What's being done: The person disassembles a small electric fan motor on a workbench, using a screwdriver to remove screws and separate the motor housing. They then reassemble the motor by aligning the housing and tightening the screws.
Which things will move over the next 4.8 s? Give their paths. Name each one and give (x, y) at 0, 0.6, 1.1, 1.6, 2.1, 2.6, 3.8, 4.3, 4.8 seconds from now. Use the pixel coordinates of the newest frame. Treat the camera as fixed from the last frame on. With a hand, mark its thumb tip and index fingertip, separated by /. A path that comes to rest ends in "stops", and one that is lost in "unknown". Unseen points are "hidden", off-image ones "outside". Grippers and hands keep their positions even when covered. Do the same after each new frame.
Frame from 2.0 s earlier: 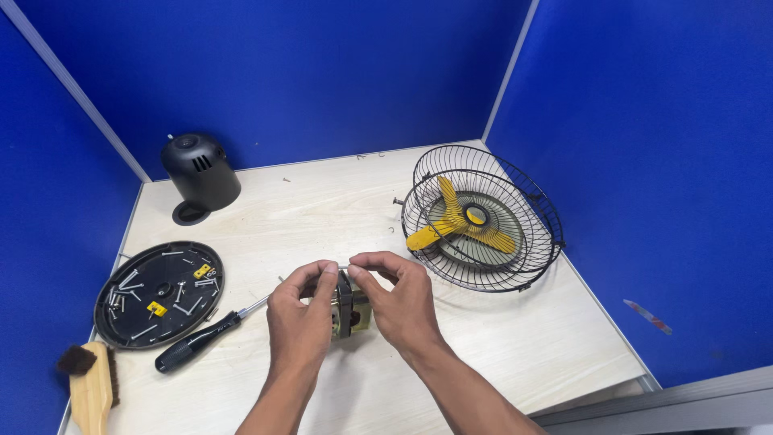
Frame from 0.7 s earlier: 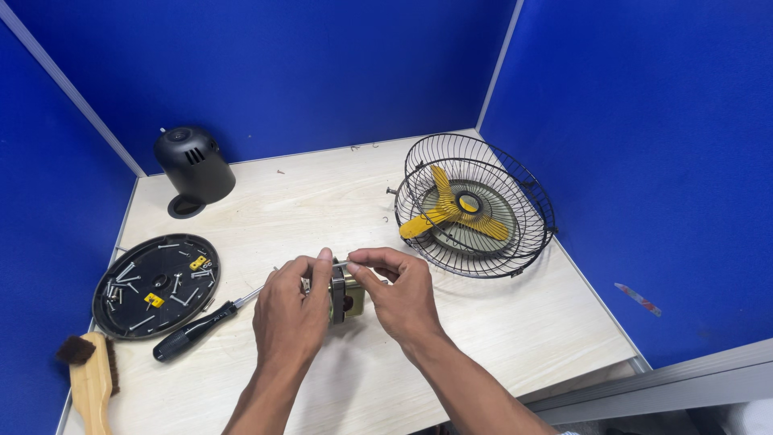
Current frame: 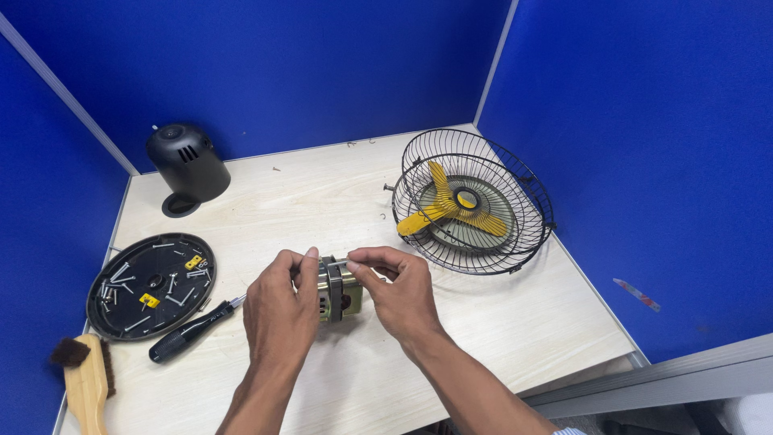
small silver screw: (341, 261) (359, 272) (346, 275) (341, 276) (340, 278) (340, 278) (338, 276) stops
left hand: (314, 257)/(316, 283) (318, 269)/(317, 281) (318, 280)/(318, 282) (315, 286)/(309, 277) (322, 290)/(318, 281) (323, 291)/(323, 282) (324, 288)/(323, 281) stops
right hand: (352, 269)/(349, 261) (365, 277)/(365, 271) (356, 277)/(354, 271) (353, 278)/(353, 273) (353, 279)/(355, 275) (354, 280)/(358, 277) (347, 278)/(352, 281) (342, 283)/(348, 282) (341, 283)/(346, 283)

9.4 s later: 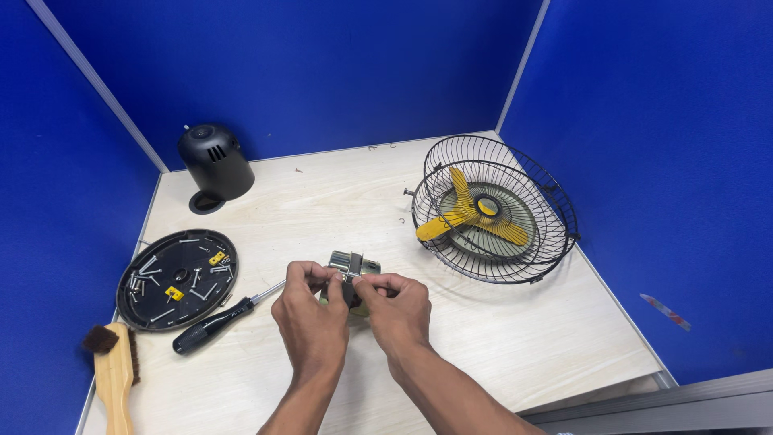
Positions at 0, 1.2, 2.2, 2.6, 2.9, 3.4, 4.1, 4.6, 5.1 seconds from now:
left hand: (338, 279)/(330, 279) (342, 273)/(331, 275) (339, 273)/(325, 273) (339, 278)/(326, 275) (338, 274)/(324, 272) (339, 274)/(317, 267) (338, 271)/(322, 269) stops

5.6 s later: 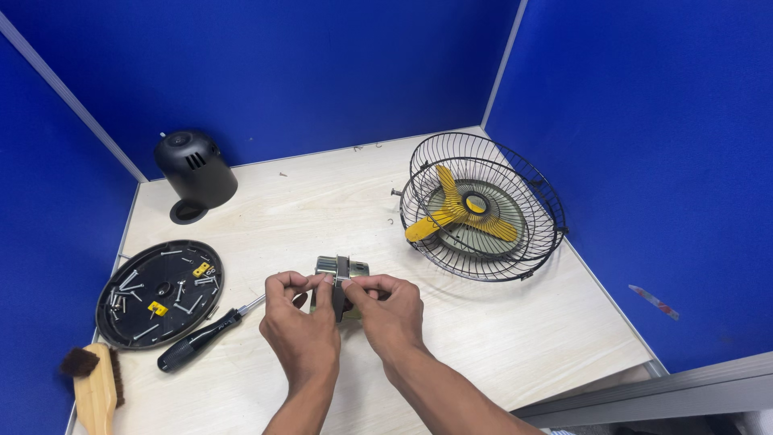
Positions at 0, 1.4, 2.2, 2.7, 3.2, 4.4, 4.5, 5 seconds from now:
black-handled screwdriver: (211, 335) (211, 335) (211, 335) (203, 338) (209, 357) (338, 195) (346, 193) (436, 226)
small silver screw: (341, 279) (358, 275) hidden hidden hidden hidden hidden (352, 263)
left hand: (328, 282)/(309, 282) (352, 289)/(327, 279) (346, 285)/(315, 274) (340, 287)/(315, 271) (344, 286)/(319, 274) (353, 288)/(332, 277) (352, 285)/(332, 275) (345, 275)/(324, 271)
right hand: (345, 287)/(347, 290) (372, 266)/(372, 272) (224, 312)/(220, 305) (211, 370)/(185, 344) (220, 360)/(188, 352) (327, 201)/(359, 156) (332, 196)/(368, 153) (442, 224)/(498, 205)

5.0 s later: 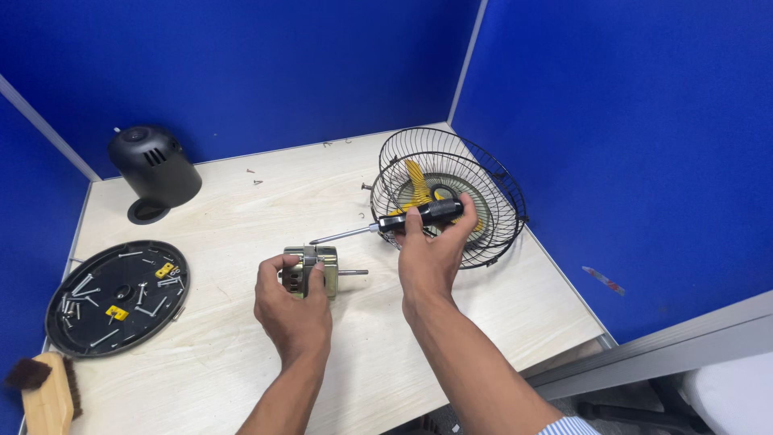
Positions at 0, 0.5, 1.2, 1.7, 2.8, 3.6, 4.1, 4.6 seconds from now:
black-handled screwdriver: (406, 219) (418, 254) (418, 257) (422, 255) (416, 261) (419, 266) (415, 266) (427, 259)
right hand: (411, 215)/(463, 196) (425, 248)/(474, 242) (425, 253)/(472, 246) (429, 250)/(480, 244) (425, 257)/(471, 256) (429, 263)/(472, 264) (425, 264)/(470, 265) (431, 255)/(480, 252)

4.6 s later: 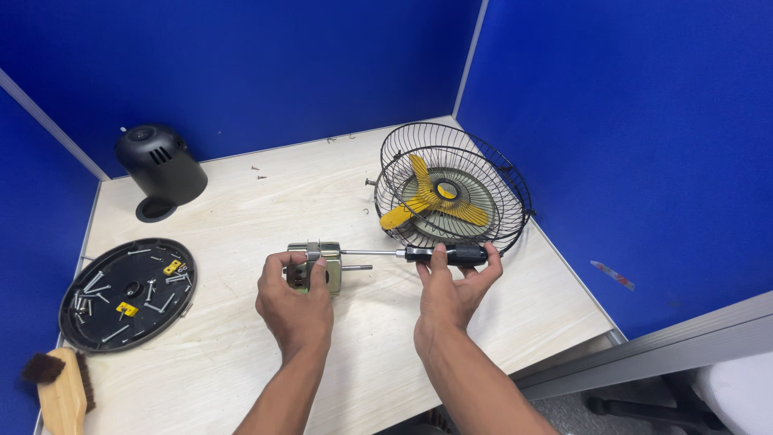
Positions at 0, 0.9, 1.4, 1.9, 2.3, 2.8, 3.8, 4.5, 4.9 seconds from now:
black-handled screwdriver: (431, 254) (446, 255) (397, 277) (377, 290) stops
small silver screw: (332, 253) (391, 265) hidden hidden hidden hidden (443, 262) (420, 255) (392, 237)
wire fan guards with yellow blade: (449, 198) (449, 198) (449, 198) (449, 198) (449, 198) (449, 198) (439, 183) stops
right hand: (436, 250)/(485, 246) (448, 254)/(496, 246) (399, 283)/(429, 286) (402, 279)/(414, 270) (418, 291)/(422, 275) (449, 281)/(443, 272) (438, 266)/(446, 253) (421, 257)/(418, 255) (387, 243)/(388, 227)

